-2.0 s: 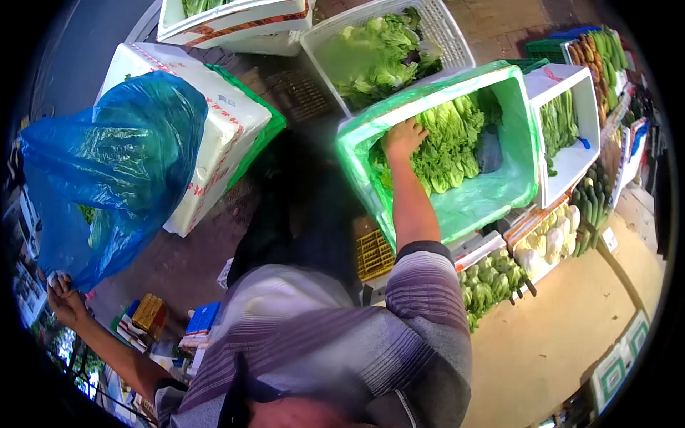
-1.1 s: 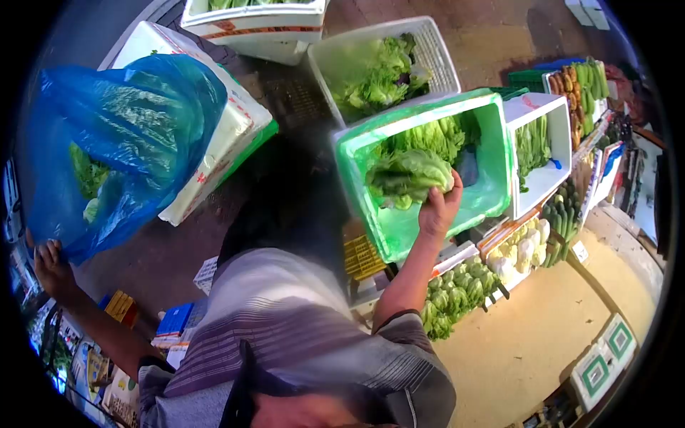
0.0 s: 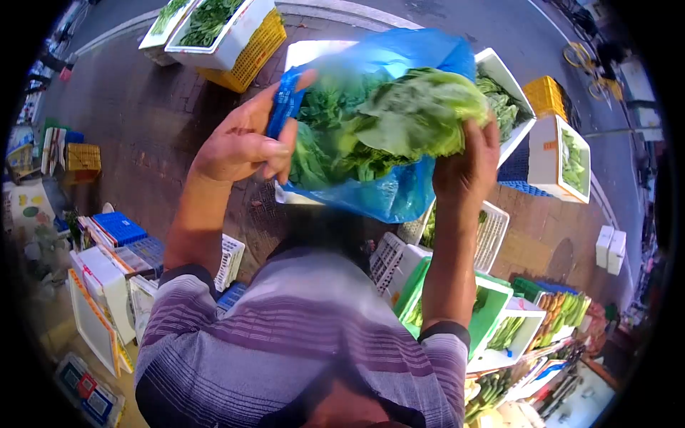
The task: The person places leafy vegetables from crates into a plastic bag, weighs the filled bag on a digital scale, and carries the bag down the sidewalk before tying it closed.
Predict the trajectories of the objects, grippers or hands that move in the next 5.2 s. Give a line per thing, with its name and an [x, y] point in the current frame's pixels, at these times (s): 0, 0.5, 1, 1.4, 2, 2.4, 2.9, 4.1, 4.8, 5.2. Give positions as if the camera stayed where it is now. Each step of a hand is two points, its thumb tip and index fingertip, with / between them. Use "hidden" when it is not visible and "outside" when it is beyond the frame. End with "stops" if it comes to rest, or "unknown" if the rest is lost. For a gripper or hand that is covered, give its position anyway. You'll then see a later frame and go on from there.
blue plastic bag: [380, 128] [319, 104] [299, 72] [299, 72] [356, 129] [361, 131] [359, 141] [390, 156] [386, 136] [381, 134]
green lettuce head: [417, 118] [370, 184] [404, 141] [374, 115] [361, 115] [363, 125] [442, 171] [436, 163] [429, 142] hidden
left hand: [276, 149]/[311, 80] [276, 173]/[312, 105] [339, 141]/[344, 53] [378, 121]/[375, 91] [362, 113]/[363, 93] [366, 124]/[369, 105] [453, 164]/[449, 153] [427, 164]/[442, 136] [430, 166]/[441, 140] [432, 145]/[431, 128]
right hand: [475, 125]/[474, 100] [389, 142]/[391, 146] [446, 107]/[445, 108] [436, 136]/[453, 116] [470, 189]/[485, 177] [476, 166]/[478, 167] [516, 153]/[520, 133] [545, 183]/[539, 167] [560, 176]/[556, 147] [529, 193]/[537, 172]

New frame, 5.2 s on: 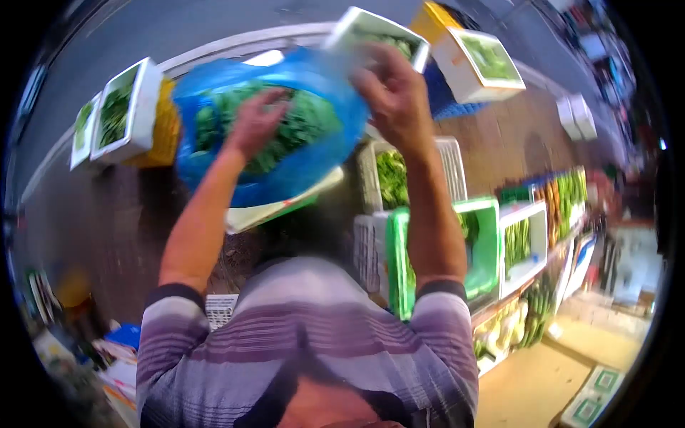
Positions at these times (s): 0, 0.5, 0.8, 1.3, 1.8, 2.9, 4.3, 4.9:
bunch of lettuce heads: hidden [427, 230] [427, 230] [423, 238] [434, 246] [487, 214] [286, 118] [255, 111]
left hand: [288, 105]/[286, 94] [398, 202]/[401, 187] [426, 249]/[421, 242] [442, 224]/[427, 213] [441, 242]/[437, 222] [469, 222]/[476, 188] [225, 108]/[207, 94] [182, 133]/[175, 123]
right hand: [352, 72]/[358, 54] [425, 243]/[427, 245] [449, 232]/[454, 232] [448, 214]/[450, 213] [454, 236]/[462, 235] [495, 220]/[509, 219] [242, 73]/[272, 66] [251, 108]/[263, 81]

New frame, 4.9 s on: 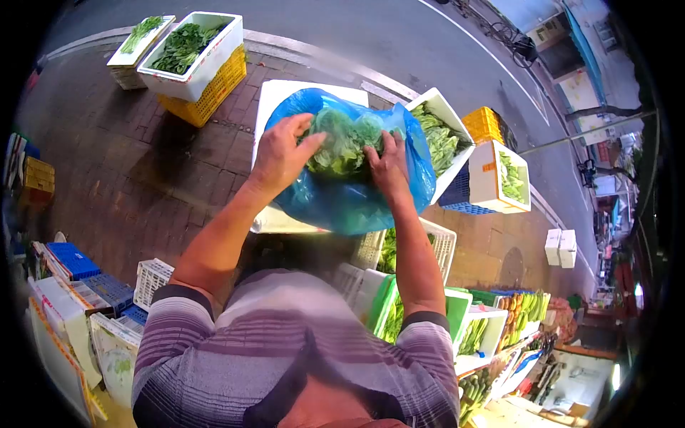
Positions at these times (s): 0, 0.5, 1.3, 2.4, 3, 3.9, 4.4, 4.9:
blue plastic bag: [348, 160] [348, 160] [344, 160] [349, 155] [351, 152] [350, 162] [367, 147] [361, 168]
bunch of lettuce heads: [348, 144] [339, 141] [341, 136] [335, 142] [345, 149] [357, 161] [376, 134] hidden
left hand: [327, 138]/[310, 119] [315, 116]/[294, 110] [286, 99]/[292, 94] [304, 127]/[313, 123] [288, 128]/[306, 125] [298, 111]/[318, 110] [305, 11]/[334, 25] [267, 90]/[286, 85]
right hand: [367, 148]/[385, 132] [359, 154]/[381, 136] [352, 156]/[370, 129] [339, 154]/[343, 121] [362, 163]/[373, 135] [429, 155]/[431, 164] [519, 96]/[511, 102] [468, 152]/[464, 150]

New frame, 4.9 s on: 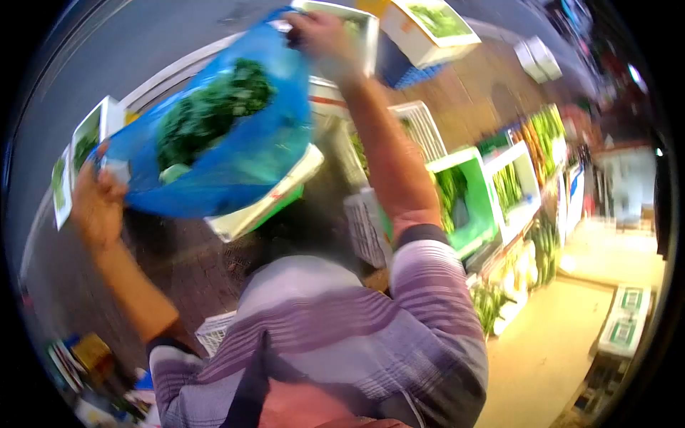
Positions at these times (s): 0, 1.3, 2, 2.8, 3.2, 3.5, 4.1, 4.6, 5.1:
blue plastic bag: [214, 131] [175, 141] [164, 143] [156, 144] [153, 146] [161, 143] [215, 122] [148, 141] [143, 142]
green lettuce head: hidden [440, 194] [440, 194] [438, 194] [441, 199] [452, 196] [366, 109] [158, 157] [167, 170]
left hand: [83, 171]/[99, 147] [72, 177]/[67, 184] [63, 188]/[68, 191] [59, 189]/[62, 196] [57, 198]/[64, 198] [62, 195]/[59, 189] [108, 156]/[119, 132] [97, 186]/[103, 148] [95, 185]/[99, 150]
right hand: [287, 22]/[291, 24] [422, 202]/[428, 195] [433, 219]/[443, 213] [431, 203]/[442, 198] [437, 207]/[445, 203] [451, 205]/[453, 201] [389, 115]/[384, 80] [160, 143]/[140, 144] [161, 157]/[143, 158]

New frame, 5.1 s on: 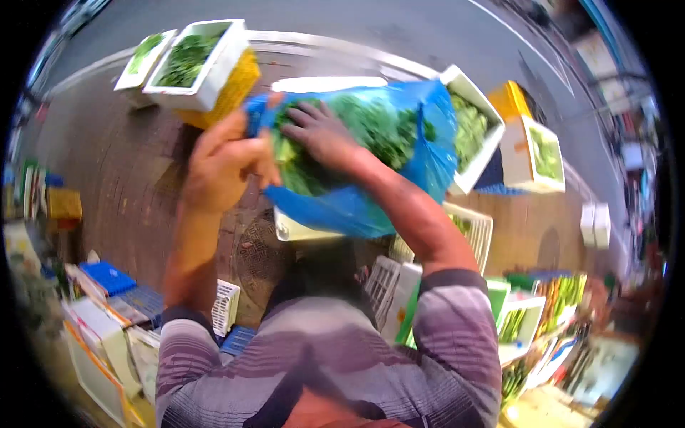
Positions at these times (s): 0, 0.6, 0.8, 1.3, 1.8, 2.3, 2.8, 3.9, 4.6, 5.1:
blue plastic bag: [353, 153] [323, 140] [306, 127] [264, 102] [268, 105] [274, 107] [289, 120] [367, 155] [350, 147] [311, 136]
green lettuce head: hidden hidden [469, 309] [471, 304] [469, 308] [467, 314] [485, 319] [342, 174] [356, 185] hidden
left hand: [258, 141]/[280, 101] [232, 94]/[246, 71] [220, 95]/[225, 72] [175, 75]/[174, 72] [206, 74]/[193, 63] [190, 91]/[188, 84] [203, 77]/[206, 63] [277, 156]/[292, 120] [288, 134]/[277, 100] [189, 122]/[188, 111]
right hand: [301, 140]/[282, 126] [461, 288]/[460, 282] [443, 313]/[443, 315] [456, 309]/[464, 315] [452, 309]/[459, 317] [454, 318]/[455, 320] [478, 321]/[477, 310] [365, 177]/[350, 154] [387, 188]/[408, 173] [481, 280]/[481, 276]

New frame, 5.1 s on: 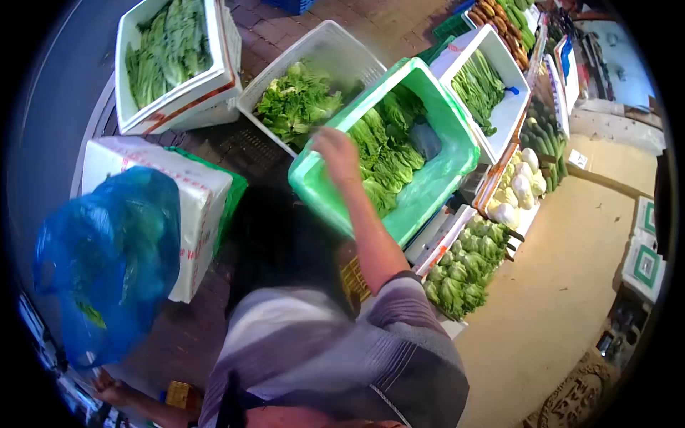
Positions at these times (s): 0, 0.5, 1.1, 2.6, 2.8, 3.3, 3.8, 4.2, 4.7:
blue plastic bag: [109, 260] [104, 259] [104, 259] [104, 259] [104, 259] [104, 259] [111, 244] [114, 245] [113, 249]
large leafy lettuce bunch: hidden [405, 108] [395, 109] [352, 178] [330, 191] [112, 372] [91, 340] [110, 296] [113, 298]
left hand: [95, 380]/[91, 374] [174, 329]/[178, 330] [181, 308]/[183, 309] [335, 133]/[360, 144] [294, 145]/[327, 147] [86, 385]/[73, 345] [58, 333]/[66, 318] [87, 289]/[97, 293] [119, 276]/[107, 256]
right hand: [319, 141]/[319, 130] [409, 106]/[419, 111] [392, 112]/[409, 119] [410, 188]/[409, 180] [397, 171]/[394, 161] [91, 285]/[72, 253] [43, 306]/[44, 299] [44, 312]/[45, 307] [32, 291]/[35, 287]

